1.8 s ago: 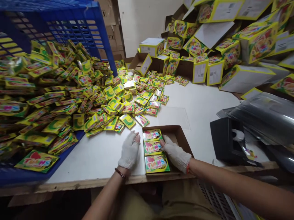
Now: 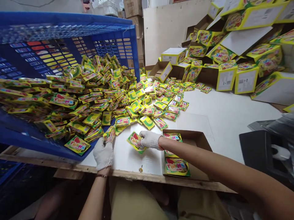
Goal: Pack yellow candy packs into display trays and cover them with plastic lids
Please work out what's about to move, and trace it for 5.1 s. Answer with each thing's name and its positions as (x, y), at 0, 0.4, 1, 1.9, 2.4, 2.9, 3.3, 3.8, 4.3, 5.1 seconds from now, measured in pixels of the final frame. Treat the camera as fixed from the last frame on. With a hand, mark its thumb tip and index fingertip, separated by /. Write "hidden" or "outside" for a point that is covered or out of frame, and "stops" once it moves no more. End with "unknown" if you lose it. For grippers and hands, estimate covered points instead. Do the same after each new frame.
stack of yellow candy packs: (136, 142) (133, 140) (137, 142) (201, 161) (203, 167) (199, 172) (201, 171) stops
stack of yellow candy packs: hidden hidden hidden hidden hidden hidden hidden (147, 132) (147, 135) (143, 143)
right hand: (135, 146)/(138, 142) (132, 147)/(133, 137) (141, 148)/(140, 139) (197, 159)/(193, 159) (205, 172)/(194, 169) (202, 175)/(187, 162) (204, 175)/(192, 166) (149, 134)/(146, 125) (147, 133)/(149, 132) (145, 142)/(138, 132)

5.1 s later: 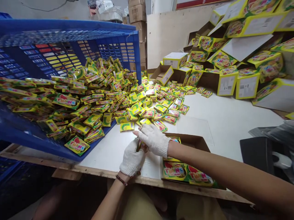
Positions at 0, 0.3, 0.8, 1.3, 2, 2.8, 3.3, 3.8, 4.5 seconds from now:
stack of yellow candy packs: (142, 145) (141, 150) (133, 143) (146, 130) (193, 156) (193, 153) (193, 155) (196, 156) (189, 158)
left hand: (144, 146)/(143, 142) (131, 135)/(132, 130) (126, 135)/(130, 135) (135, 141)/(136, 136) (188, 169)/(181, 156) (186, 166)/(180, 162) stops
right hand: (144, 145)/(137, 135) (147, 149)/(142, 144) (137, 148)/(130, 136) (149, 139)/(147, 128) (194, 160)/(186, 155) (191, 154)/(186, 150) (195, 157)/(186, 152) (202, 155)/(189, 152) (196, 162)/(182, 152)

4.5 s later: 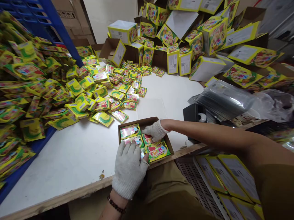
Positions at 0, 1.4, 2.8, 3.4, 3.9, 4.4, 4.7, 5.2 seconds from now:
stack of yellow candy packs: hidden (115, 125) (143, 132) (147, 127) (158, 128) (157, 130) (155, 129) (151, 126)
left hand: (145, 154)/(141, 151) (117, 130)/(112, 122) (155, 153)/(148, 143) (154, 152)/(148, 141) (157, 134)/(157, 128) (160, 133)/(155, 135) (157, 130)/(151, 136) (146, 119)/(145, 124)
right hand: (155, 143)/(144, 137) (135, 127)/(134, 129) (143, 128)/(141, 128) (151, 123)/(148, 123) (160, 129)/(154, 123) (160, 130)/(153, 124) stops

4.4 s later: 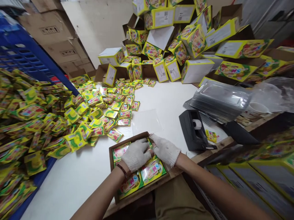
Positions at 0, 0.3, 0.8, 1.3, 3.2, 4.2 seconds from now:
stack of yellow candy packs: (150, 145) (148, 145) (141, 144) stops
stack of yellow candy packs: hidden hidden hidden (112, 117) (92, 152) (145, 142)
left hand: (153, 149)/(149, 152) (150, 146)/(146, 153) (136, 137)/(137, 141) (118, 123)/(112, 116) (97, 156)/(88, 147) (138, 145)/(141, 137)
right hand: (153, 146)/(146, 140) (151, 144)/(146, 141) (153, 145)/(147, 140) (153, 146)/(148, 142) (154, 138)/(149, 132) (152, 150)/(145, 134)

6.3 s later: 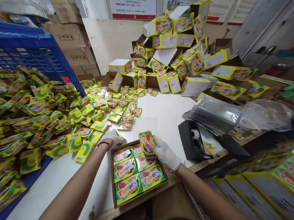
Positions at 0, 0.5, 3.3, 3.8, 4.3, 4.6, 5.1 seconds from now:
stack of yellow candy packs: (147, 142) (142, 156) (126, 190) stops
stack of yellow candy packs: hidden hidden (113, 161) (128, 147) (113, 164) (121, 168) (119, 168)
left hand: (126, 142)/(118, 136) (124, 140)/(125, 134) (108, 162)/(118, 156) unknown
right hand: (146, 143)/(146, 142) (146, 159)/(143, 157) (116, 170)/(122, 143) (132, 147)/(130, 143) (123, 157)/(121, 156) (125, 159)/(123, 160) (124, 166)/(119, 164)

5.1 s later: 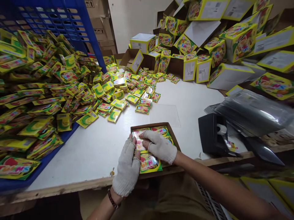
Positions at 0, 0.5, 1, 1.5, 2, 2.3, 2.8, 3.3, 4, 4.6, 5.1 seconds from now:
stack of yellow candy packs: hidden hidden (135, 122) (140, 107) (142, 134) (146, 129) (139, 131) (139, 130) (133, 130) stops
stack of yellow candy packs: hidden hidden hidden hidden hidden hidden hidden hidden (114, 112) (147, 130) (140, 138)
left hand: (138, 151)/(136, 137) (120, 118)/(117, 114) (122, 112)/(124, 113) (126, 115)/(126, 113) (126, 137)/(125, 126) (136, 150)/(131, 133) (159, 168)/(154, 150) (131, 141)/(127, 131) (115, 117)/(109, 109) (90, 119)/(83, 114) unknown
right hand: (143, 142)/(138, 139) (142, 141)/(138, 136) (141, 123)/(137, 119) (145, 108)/(142, 109) (147, 139)/(145, 131) (150, 130)/(147, 122) (144, 128)/(143, 130) (148, 134)/(150, 124) (155, 126)/(159, 115) (150, 123)/(150, 116) (146, 132)/(145, 126)

